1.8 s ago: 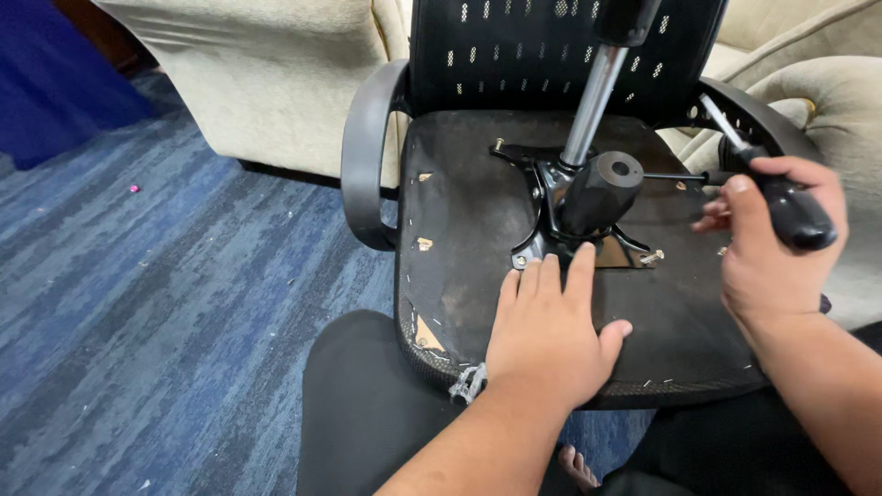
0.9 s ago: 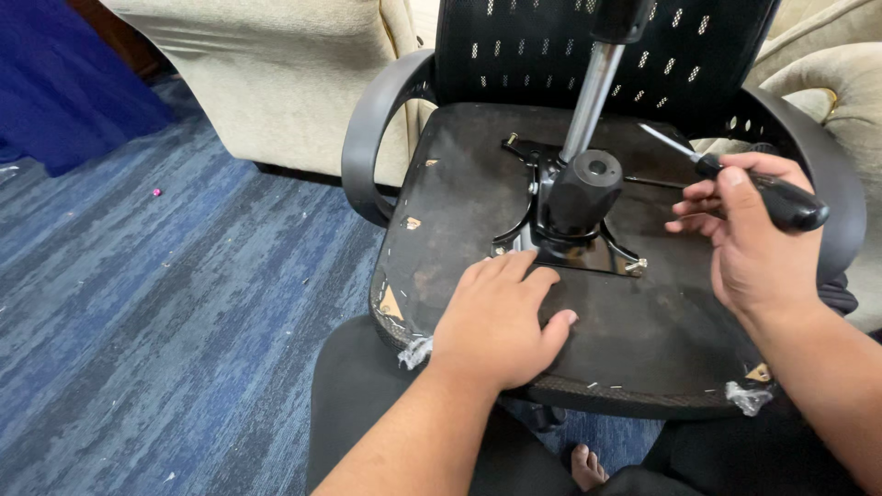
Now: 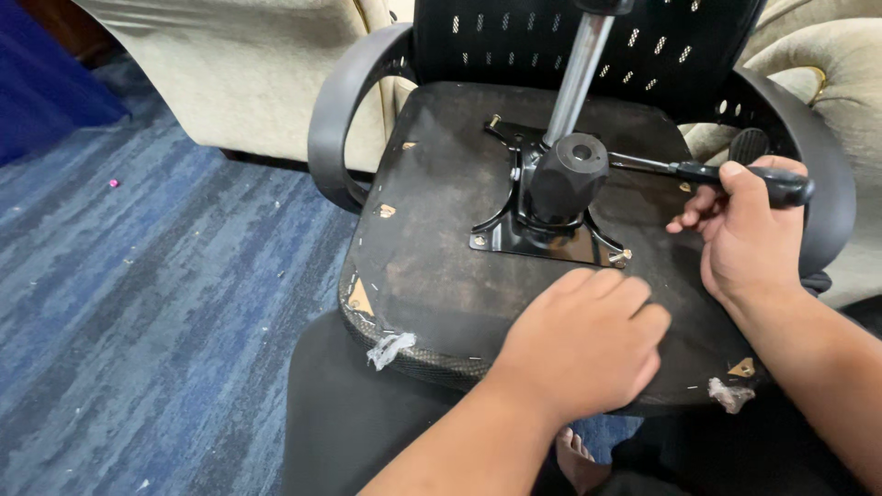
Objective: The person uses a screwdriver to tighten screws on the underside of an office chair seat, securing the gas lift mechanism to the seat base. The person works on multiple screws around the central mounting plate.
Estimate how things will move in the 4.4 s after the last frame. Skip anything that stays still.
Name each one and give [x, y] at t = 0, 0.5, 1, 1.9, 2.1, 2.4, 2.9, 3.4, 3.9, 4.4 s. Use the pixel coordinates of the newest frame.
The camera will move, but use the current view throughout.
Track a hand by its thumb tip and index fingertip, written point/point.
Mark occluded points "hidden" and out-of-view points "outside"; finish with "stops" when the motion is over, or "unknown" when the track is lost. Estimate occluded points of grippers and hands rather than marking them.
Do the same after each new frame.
black-handled screwdriver: [707, 175] [712, 163] [700, 166] [692, 163] [696, 163] [702, 165] [722, 152] [731, 166] [735, 173] [778, 193]
left hand: [650, 354]/[640, 336] [659, 257]/[630, 209] [652, 257]/[625, 236] [647, 258]/[627, 242] [647, 259]/[628, 246] [645, 258]/[628, 245] [636, 267]/[626, 227] [639, 258]/[620, 228] [641, 277]/[617, 238] [631, 304]/[619, 239]
right hand: [730, 168]/[749, 166] [740, 171]/[759, 150] [746, 161]/[751, 154] [743, 153]/[745, 152] [744, 158]/[765, 146] [733, 168]/[779, 153] [778, 148]/[818, 142] [793, 157]/[837, 142] [804, 166]/[845, 149] outside/[878, 119]

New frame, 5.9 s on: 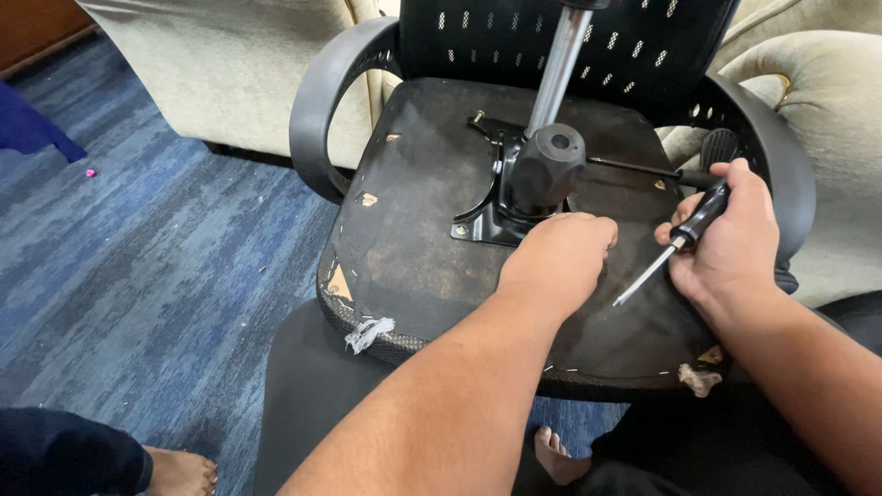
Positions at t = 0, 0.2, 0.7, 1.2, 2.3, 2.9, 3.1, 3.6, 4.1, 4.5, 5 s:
metal screw: hidden hidden hidden hidden [562, 226] [475, 226] [512, 245] [515, 236] hidden hidden hidden
left hand: [594, 249]/[602, 250] [595, 247]/[600, 250] [597, 251]/[597, 248] [601, 249]/[596, 245] [571, 232]/[561, 220] [488, 231]/[474, 231] [519, 245]/[505, 244] [512, 231]/[510, 224] [448, 140]/[465, 144] [477, 96]/[467, 93] [474, 98]/[469, 102]
right hand: [744, 162]/[719, 167] [727, 163]/[703, 169] [729, 164]/[701, 172] [727, 163]/[700, 172] [730, 165]/[705, 175] [720, 156]/[694, 167] [720, 152]/[696, 163] [735, 158]/[717, 163] [721, 154]/[699, 162] [719, 151]/[699, 155] [716, 150]/[695, 154]

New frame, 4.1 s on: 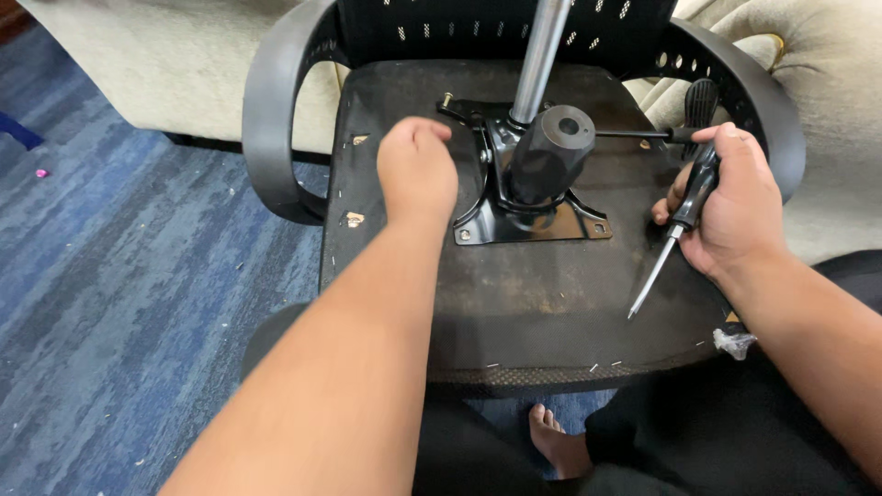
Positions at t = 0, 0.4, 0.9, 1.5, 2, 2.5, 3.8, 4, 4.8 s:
left hand: [425, 130]/[445, 133] [450, 73]/[439, 70] [447, 76]/[442, 80] [448, 84]/[444, 96] [443, 89]/[442, 95] [447, 92]/[448, 97] [448, 94]/[451, 94] [434, 77]/[433, 51] [458, 168]/[453, 143]

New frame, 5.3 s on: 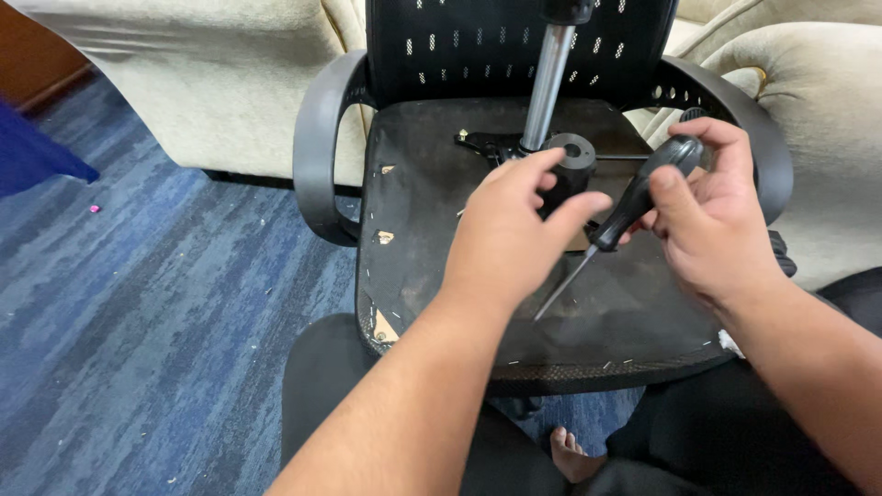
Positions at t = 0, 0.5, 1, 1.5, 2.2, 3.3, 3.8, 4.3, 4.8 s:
black-handled screwdriver: [613, 227] [622, 149] [440, 78] [435, 73] [449, 92] [450, 96] [444, 108] [453, 105] [461, 103]
left hand: [604, 203]/[569, 162] [621, 174]/[607, 119] [430, 23]/[408, 9] [432, 44]/[401, 17] [446, 27]/[412, 31] [437, 20]/[418, 32] [439, 23]/[416, 33] [451, 102]/[441, 109] [449, 111]/[446, 118]
right hand: [664, 171]/[683, 133] [697, 170]/[683, 138] [665, 163]/[648, 161] [659, 164]/[638, 163] [662, 162]/[638, 163] [666, 163]/[641, 165] [667, 161]/[640, 164] [672, 161]/[646, 163] [673, 158]/[644, 161]

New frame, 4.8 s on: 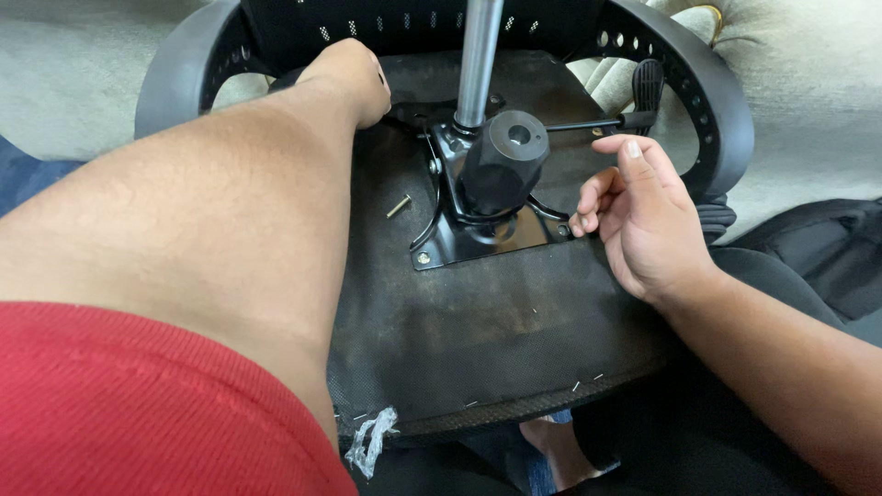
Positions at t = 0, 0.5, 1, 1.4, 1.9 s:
black-handled screwdriver: [382, 79] [370, 79] [370, 80] [362, 82] [368, 98]
left hand: [368, 89]/[367, 97] [383, 105]/[381, 98] [385, 105]/[379, 102] [390, 114]/[375, 105] [392, 129]/[387, 106]

